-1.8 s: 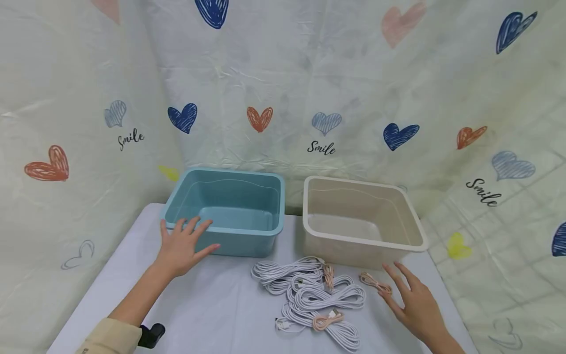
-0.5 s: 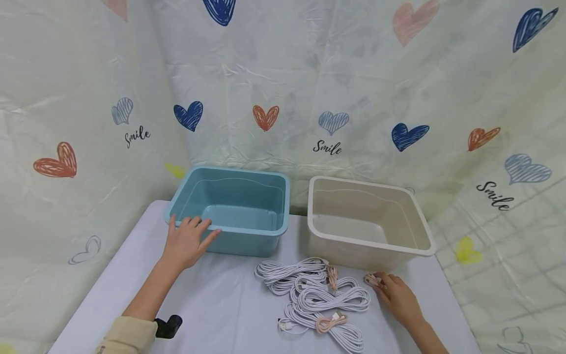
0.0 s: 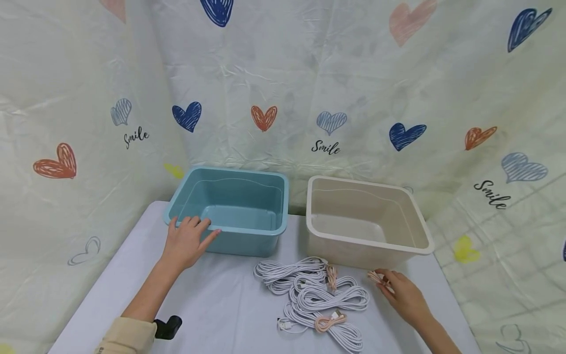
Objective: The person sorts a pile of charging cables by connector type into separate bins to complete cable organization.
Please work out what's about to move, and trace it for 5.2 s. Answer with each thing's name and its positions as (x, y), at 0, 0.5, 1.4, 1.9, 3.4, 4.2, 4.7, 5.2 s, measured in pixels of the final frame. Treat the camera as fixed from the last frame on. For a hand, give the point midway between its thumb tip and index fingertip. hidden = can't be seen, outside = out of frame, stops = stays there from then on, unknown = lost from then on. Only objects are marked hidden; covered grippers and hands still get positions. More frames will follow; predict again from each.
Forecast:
small pink coiled cable: (379, 279) (374, 278) (333, 234) (308, 211) (251, 177) (261, 214) stops
right hand: (386, 280) (381, 279) (338, 235) (315, 213) (257, 177) (283, 192) (308, 215) (327, 241)

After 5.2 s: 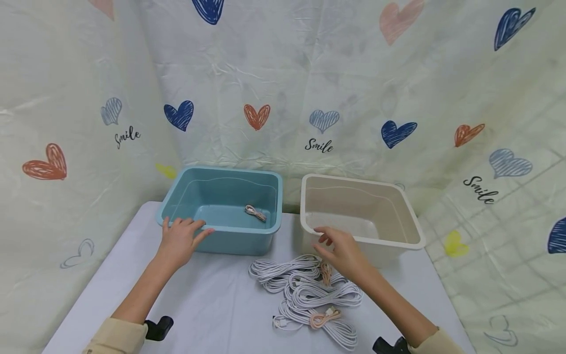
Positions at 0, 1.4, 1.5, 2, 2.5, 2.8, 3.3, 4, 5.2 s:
small pink coiled cable: (326, 273) (328, 273) (328, 274) (329, 272) (327, 271) (326, 268) (319, 258) (303, 226) (268, 187)
right hand: (321, 239) (337, 281) (338, 281) (339, 272) (340, 266) (339, 260) (331, 248) (314, 215) (273, 175)

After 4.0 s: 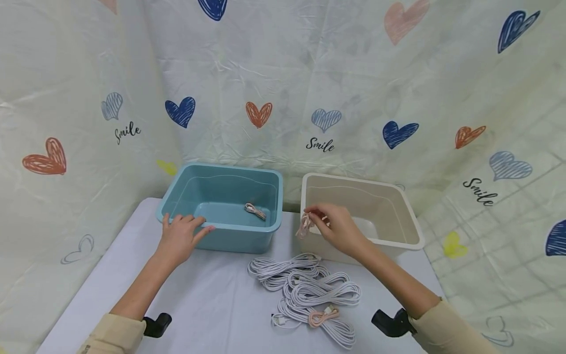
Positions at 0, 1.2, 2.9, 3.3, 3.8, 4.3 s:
small pink coiled cable: (304, 225) (269, 186) (226, 220) stops
right hand: (315, 215) (274, 174) (278, 192) (290, 210) (305, 235) (312, 270)

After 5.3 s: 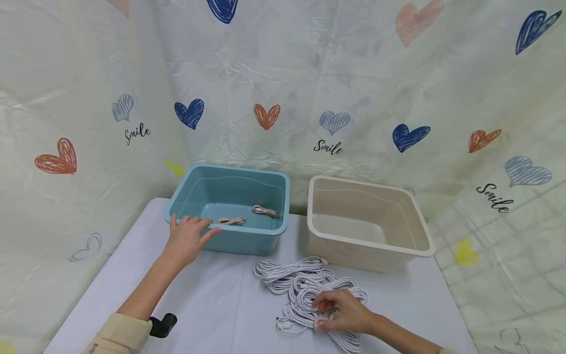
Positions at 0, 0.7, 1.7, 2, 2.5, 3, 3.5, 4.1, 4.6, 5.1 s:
small pink coiled cable: (325, 320) (322, 315) (316, 282) (312, 265) (299, 239) (283, 213) (269, 191) (259, 177) (246, 224) hidden
right hand: (322, 319) (323, 319) (316, 286) (313, 269) (299, 243) (284, 216) (270, 192) (261, 177) (263, 176) (281, 193)

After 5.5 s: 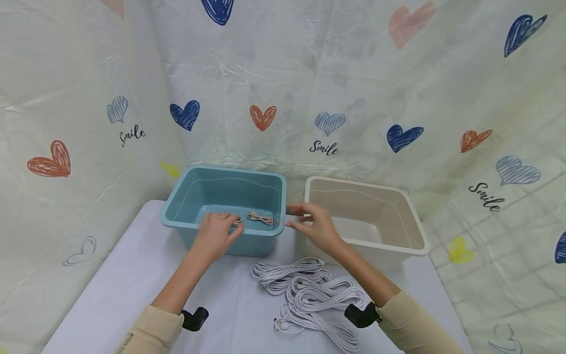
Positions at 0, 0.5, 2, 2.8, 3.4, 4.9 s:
white coiled cable bundle: (329, 298) (329, 298) (326, 299) (326, 296) (336, 287) (362, 214)
left hand: (249, 224) (276, 223) (323, 232) (321, 236) stops
right hand: (295, 216) (313, 242) (336, 302) (340, 302) (353, 292) (381, 222)

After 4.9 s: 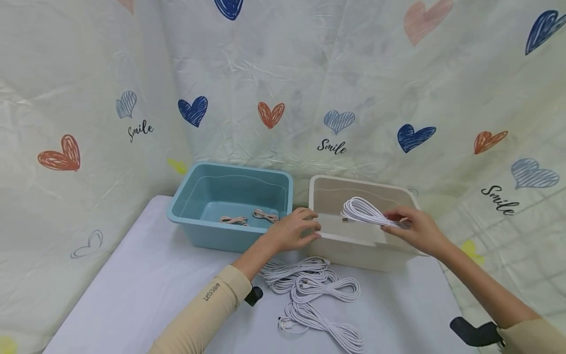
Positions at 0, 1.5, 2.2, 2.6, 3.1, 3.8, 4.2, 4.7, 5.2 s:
white coiled cable bundle: (371, 214) (343, 231) stops
white coiled cable bundle: (325, 288) (325, 288) (325, 288) (325, 288) (325, 288) (320, 287) (323, 287) (335, 283) (346, 269)
left hand: (327, 236) (327, 236) (327, 237) (328, 236) (327, 232) (327, 225) (327, 227) stops
right hand: (391, 223) (384, 198) (370, 228) (359, 251) (343, 275) (333, 291) (339, 290) (352, 285) (368, 273)

